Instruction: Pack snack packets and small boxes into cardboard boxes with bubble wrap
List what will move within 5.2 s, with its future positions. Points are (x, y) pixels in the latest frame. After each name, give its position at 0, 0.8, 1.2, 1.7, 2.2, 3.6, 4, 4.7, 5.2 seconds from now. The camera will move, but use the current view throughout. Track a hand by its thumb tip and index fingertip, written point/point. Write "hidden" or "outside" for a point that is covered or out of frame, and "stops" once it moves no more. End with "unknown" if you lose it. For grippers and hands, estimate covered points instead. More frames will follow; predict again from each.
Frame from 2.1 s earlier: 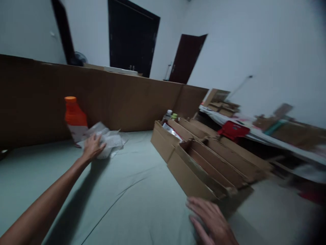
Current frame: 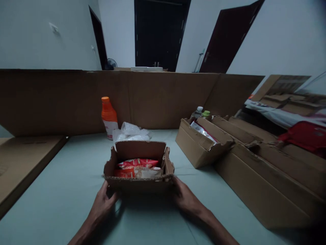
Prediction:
bubble wrap sheet: (131, 129) (136, 122) (181, 170) (197, 197) (188, 216) (184, 236) (186, 243) outside (201, 224)
left hand: (120, 187)/(117, 179) (118, 195)/(118, 194) (117, 192)/(116, 186) (115, 213)/(109, 192) outside/(168, 242) outside outside/(179, 241) outside/(153, 215) (137, 213)/(139, 190)
right hand: (170, 188)/(164, 172) (144, 122)/(142, 119) (187, 172)/(189, 171) (218, 223)/(204, 196) outside/(190, 241) outside outside outside (205, 229)/(199, 218)

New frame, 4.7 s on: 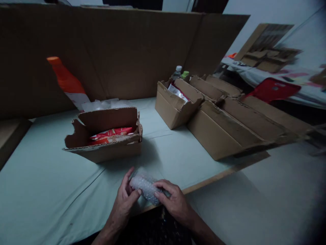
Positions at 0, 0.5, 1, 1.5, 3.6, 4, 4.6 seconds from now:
cardboard box with red snack packets: (107, 137) (107, 137) (109, 139) (108, 135) hidden outside hidden
bubble wrap sheet: (145, 187) (166, 165) (114, 131) (112, 139) hidden hidden hidden
left hand: (139, 185)/(133, 168) (107, 168)/(98, 149) (93, 162)/(100, 157) (83, 162)/(74, 148) unknown
right hand: (157, 190)/(153, 186) (168, 167)/(166, 162) (123, 129)/(117, 124) (118, 135)/(118, 134) (80, 159)/(70, 152) (80, 156)/(72, 155) (93, 151)/(92, 147)

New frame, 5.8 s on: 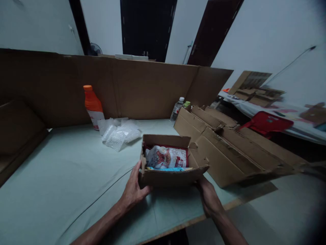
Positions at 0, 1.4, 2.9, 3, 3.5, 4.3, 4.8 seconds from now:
cardboard box with white and blue snack packets: (169, 163) (110, 151) stops
bubble wrap sheet: (122, 135) (164, 150) (148, 188) (149, 189) (146, 183) (147, 195) (146, 192)
left hand: (150, 184)/(142, 161) (98, 169)/(91, 162) (142, 208)/(145, 205) (143, 203)/(142, 189) (138, 218)/(144, 199) (135, 216)/(144, 205) (137, 209)/(140, 195)
right hand: (196, 172)/(187, 167) (171, 146)/(172, 149) (174, 189)/(171, 180) (174, 207)/(170, 195) (156, 211)/(149, 207) (156, 216)/(150, 210) (155, 210)/(151, 203)

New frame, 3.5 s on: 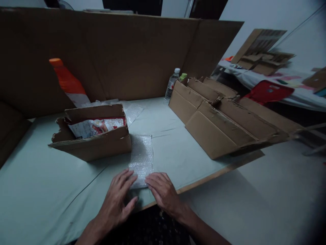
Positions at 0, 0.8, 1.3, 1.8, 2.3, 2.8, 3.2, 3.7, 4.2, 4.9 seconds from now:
bubble wrap sheet: (141, 162) (142, 172) (141, 170) (144, 177) (141, 185) (137, 190) (139, 191) (134, 182) (134, 179) (137, 183)
left hand: (134, 192)/(137, 176) (131, 191)/(138, 182) (133, 185)/(134, 173) (135, 178)/(137, 170) (137, 190)/(140, 180) (136, 198)/(137, 177) (137, 196)/(139, 174) (138, 186)/(137, 176) (139, 185)/(137, 178) (140, 190)/(136, 183)
right hand: (150, 185)/(143, 183) (150, 189)/(145, 185) (150, 184)/(145, 179) (152, 191)/(148, 180) (147, 188)/(143, 181) (148, 193)/(140, 189) (150, 195)/(142, 192) (139, 186)/(129, 171) (137, 191)/(133, 167) (144, 184)/(142, 178)

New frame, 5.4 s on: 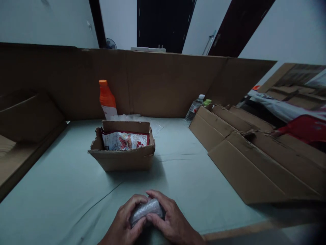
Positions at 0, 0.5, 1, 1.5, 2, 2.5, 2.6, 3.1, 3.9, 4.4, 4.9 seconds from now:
bubble wrap sheet: (147, 211) (147, 197) (166, 132) (128, 140) (118, 141) (119, 143) (118, 144) (120, 143) (120, 145) (116, 146) (117, 142)
left hand: (146, 217)/(149, 205) (119, 194)/(123, 176) (101, 160)/(106, 153) (100, 163)/(105, 162) (99, 164)/(105, 162) (100, 165)/(105, 162) (99, 165)/(105, 162) (100, 165)/(105, 162) (99, 165)/(105, 161) stops
right hand: (150, 216)/(145, 193) (152, 193)/(151, 186) (171, 134)/(173, 124) (133, 139)/(129, 134) (119, 137)/(117, 135) (117, 140)/(116, 137) (116, 140)/(114, 140) (124, 139)/(123, 136) (128, 141)/(125, 139) (119, 142)/(119, 144) (120, 136)/(118, 138)

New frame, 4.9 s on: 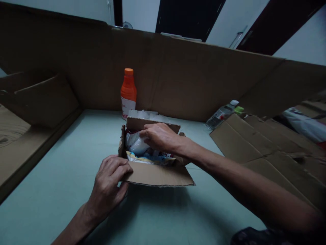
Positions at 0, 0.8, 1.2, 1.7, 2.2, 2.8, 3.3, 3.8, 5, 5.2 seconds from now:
cardboard box with white and blue snack packets: (154, 155) (153, 153) (150, 150) (150, 150) (179, 151) (158, 170) (155, 167) (50, 173) outside outside
bubble wrap sheet: (140, 144) (137, 146) (137, 145) (140, 145) (168, 143) (145, 164) (144, 161) (38, 161) hidden hidden
left hand: (122, 174)/(132, 173) (122, 172)/(132, 170) (121, 176)/(129, 169) (119, 169)/(106, 148) (156, 161)/(147, 143) (132, 190)/(121, 168) (133, 191)/(121, 150) (42, 202)/outside (0, 178)/outside (59, 193)/(41, 180)
right hand: (145, 140)/(141, 141) (142, 139)/(134, 136) (147, 151)/(140, 150) (193, 166)/(194, 150) (200, 170)/(206, 150) (181, 182)/(188, 155) (171, 189)/(173, 172) (101, 170)/(102, 148) (97, 177)/(90, 171) (96, 188)/(91, 182)

